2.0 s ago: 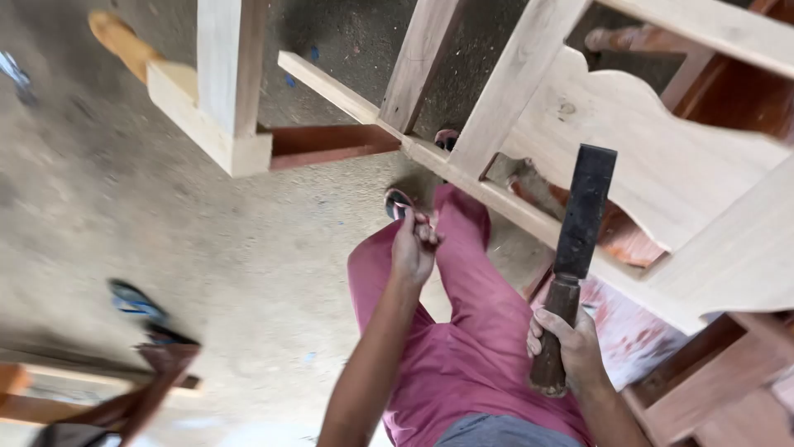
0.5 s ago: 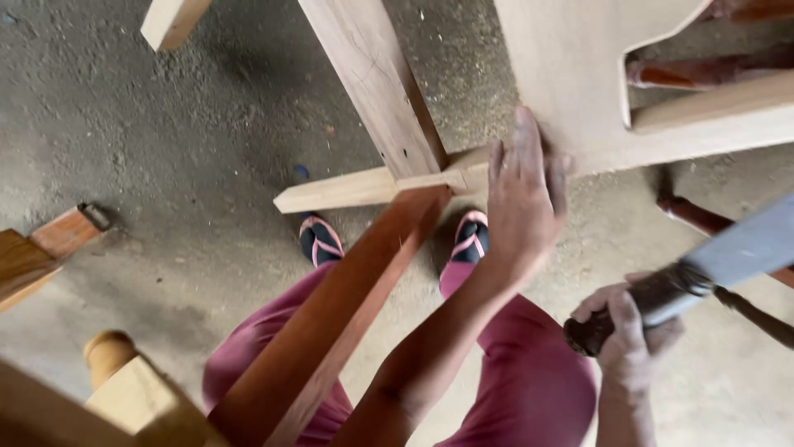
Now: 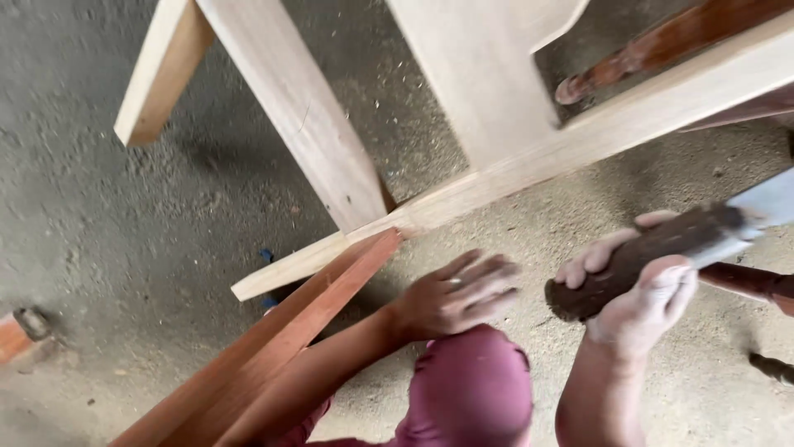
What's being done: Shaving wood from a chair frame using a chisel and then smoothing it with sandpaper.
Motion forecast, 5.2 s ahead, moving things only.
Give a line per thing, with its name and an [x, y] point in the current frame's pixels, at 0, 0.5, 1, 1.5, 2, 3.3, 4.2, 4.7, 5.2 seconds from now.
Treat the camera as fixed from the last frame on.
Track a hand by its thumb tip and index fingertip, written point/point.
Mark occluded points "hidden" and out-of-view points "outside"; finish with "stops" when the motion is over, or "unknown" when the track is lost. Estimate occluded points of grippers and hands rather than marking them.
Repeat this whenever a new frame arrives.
wide chisel with dark wooden handle: [738, 221] [736, 245] [725, 258] [620, 240] [439, 310] [435, 301] [427, 297] [429, 294] [438, 283]
left hand: [498, 295]/[516, 289] [324, 375]/[329, 351] [413, 162]/[418, 151] [507, 213]/[477, 160] [485, 271]/[494, 171] [499, 249]/[508, 175] [491, 259]/[516, 178] [499, 250]/[502, 182] [501, 252]/[517, 173]
right hand: [671, 265]/[649, 219] [667, 269]/[647, 253] [675, 246]/[687, 237] [618, 244]/[594, 250] [422, 329]/[425, 322] [414, 321]/[423, 314] [406, 313]/[413, 308] [409, 310]/[417, 310] [418, 296]/[424, 284]

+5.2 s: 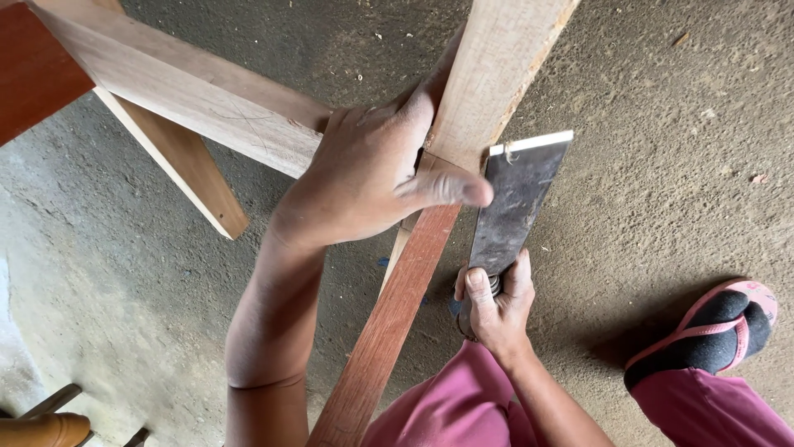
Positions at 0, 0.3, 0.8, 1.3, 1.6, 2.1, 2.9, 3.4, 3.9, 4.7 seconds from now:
wide chisel with dark wooden handle: [501, 238] [497, 238] [498, 236] [491, 229] [488, 220] [487, 211] [482, 220] [486, 212] [485, 209] [482, 201]
left hand: [483, 192]/[451, 43] [479, 172]/[451, 54] [491, 167]/[446, 103] [483, 162]/[453, 36] [493, 142]/[438, 127] [507, 141]/[446, 136] [500, 147]/[439, 141] [512, 143]/[432, 159] [514, 141]/[435, 152] [506, 127]/[476, 79]
right hand: [473, 270]/[485, 247] [471, 270]/[484, 255] [470, 264]/[485, 244] [466, 258]/[475, 240] [468, 243]/[474, 229] [464, 231]/[473, 221] [459, 242]/[466, 225] [460, 234]/[468, 212] [458, 228]/[468, 199] [457, 227]/[464, 205]

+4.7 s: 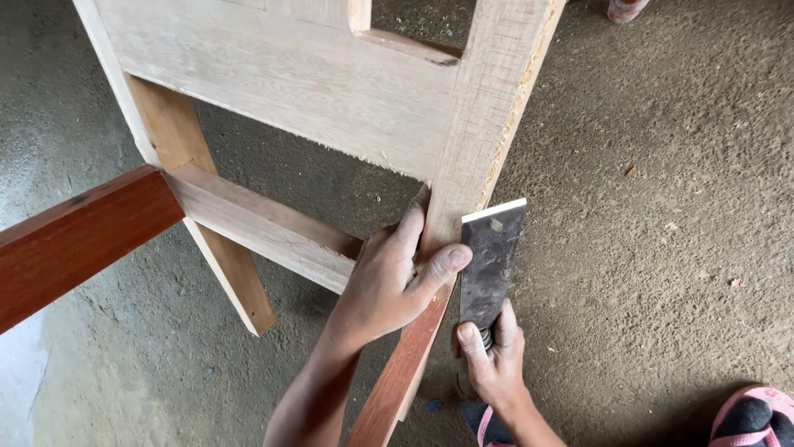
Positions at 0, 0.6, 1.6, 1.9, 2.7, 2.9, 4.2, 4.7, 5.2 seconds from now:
wide chisel with dark wooden handle: [483, 299] [477, 324] [471, 324] [475, 318] [500, 329] [500, 328] [496, 321] [487, 329] [495, 318]
left hand: [463, 249]/[447, 212] [460, 290]/[443, 197] [455, 290]/[448, 225] [466, 273]/[440, 261] [438, 276]/[451, 201] [443, 266]/[451, 197] [453, 251]/[429, 235] [440, 256]/[422, 241] [450, 246]/[425, 246]
right hand: [462, 324]/[468, 303] [463, 349]/[458, 318] [458, 350]/[453, 320] [461, 338]/[459, 309] [477, 348]/[480, 336] [478, 349]/[480, 341] [474, 345]/[476, 335] [469, 353]/[472, 341] [473, 342]/[476, 328]

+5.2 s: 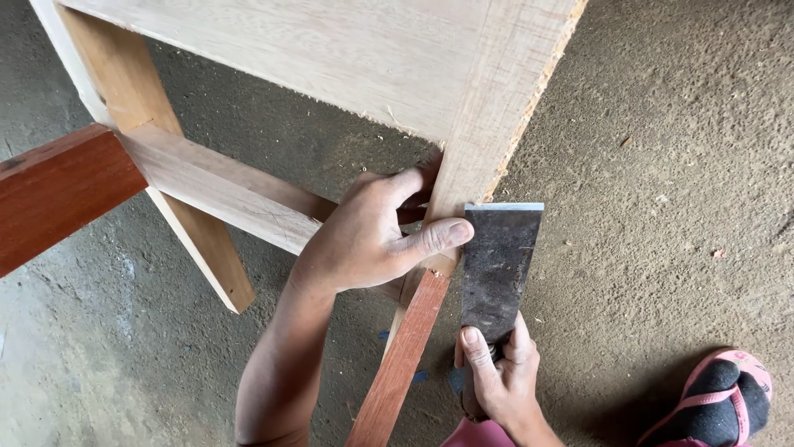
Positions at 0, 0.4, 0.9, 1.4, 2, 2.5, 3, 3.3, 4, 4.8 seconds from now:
wide chisel with dark wooden handle: [493, 308] [499, 291] [489, 300] [491, 294] [495, 281] [491, 298] [476, 305] [479, 292] [482, 292] [482, 278]
left hand: [465, 233]/[430, 230] [468, 216]/[415, 230] [466, 239]/[452, 215] [471, 230]/[441, 235] [472, 227]/[430, 245] [461, 262]/[465, 204] [455, 259]/[448, 233] [466, 249]/[451, 233] [474, 260]/[460, 218] [472, 236]/[436, 244]
right hand: [468, 332]/[471, 318] [473, 317]/[477, 302] [475, 324]/[468, 310] [476, 315]/[469, 301] [477, 306]/[472, 294] [478, 321]/[469, 308] [466, 324]/[456, 315] [468, 316]/[457, 303] [474, 314]/[464, 309] [474, 303]/[462, 293]

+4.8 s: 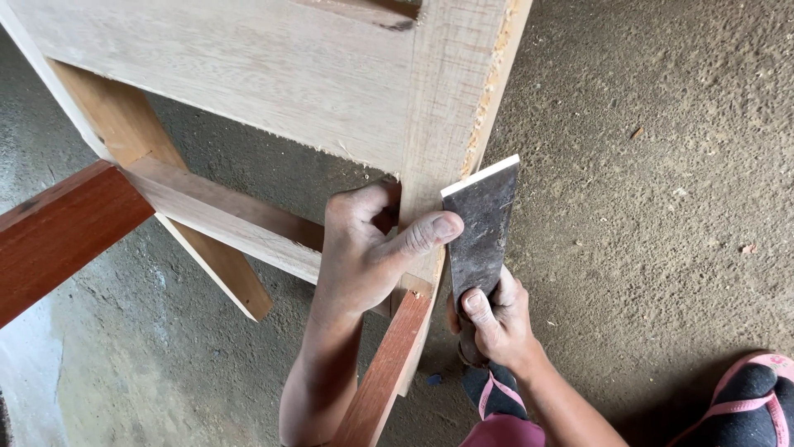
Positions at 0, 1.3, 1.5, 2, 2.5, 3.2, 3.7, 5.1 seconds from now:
wide chisel with dark wooden handle: [476, 264] [487, 280] [487, 276] [518, 283] [475, 318] [479, 316] [479, 311] [485, 287]
left hand: [451, 228]/[417, 238] [455, 231]/[437, 226] [457, 224]/[442, 226] [421, 245]/[424, 222] [444, 281]/[440, 145] [447, 270]/[432, 146] [446, 265]/[438, 201] [449, 244]/[414, 250]
right hand: [468, 292]/[458, 281] [468, 307]/[464, 302] [466, 302]/[463, 297] [496, 313]/[487, 311] [462, 334]/[457, 329] [463, 335]/[463, 332] [464, 329]/[464, 322] [467, 312]/[465, 301]

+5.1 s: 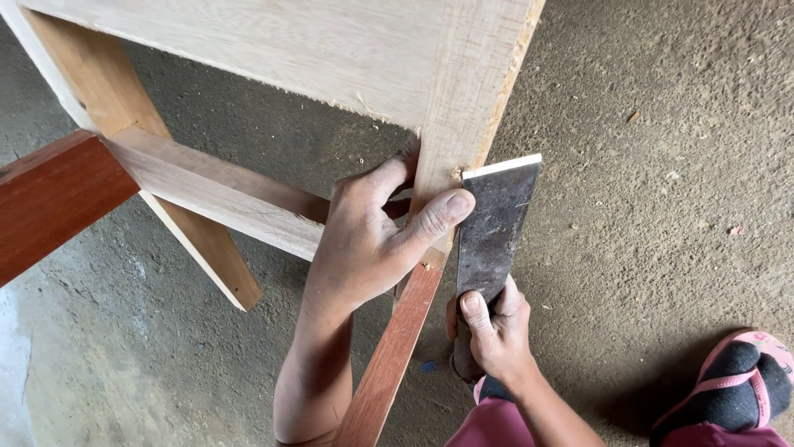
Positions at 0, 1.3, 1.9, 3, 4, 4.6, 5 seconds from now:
wide chisel with dark wooden handle: [484, 272] [491, 252] [516, 241] [512, 293] [510, 274] [512, 267] [503, 276]
left hand: [458, 209]/[422, 222] [465, 185]/[407, 214] [482, 188]/[430, 205] [448, 229]/[439, 173] [469, 190]/[454, 179] [469, 189]/[456, 181] [453, 199]/[411, 207]
right hand: [467, 295]/[464, 288] [474, 280]/[470, 274] [485, 281]/[481, 281] [497, 314]/[493, 313] [492, 296]/[491, 299] [491, 292]/[490, 294] [486, 295]/[483, 299]

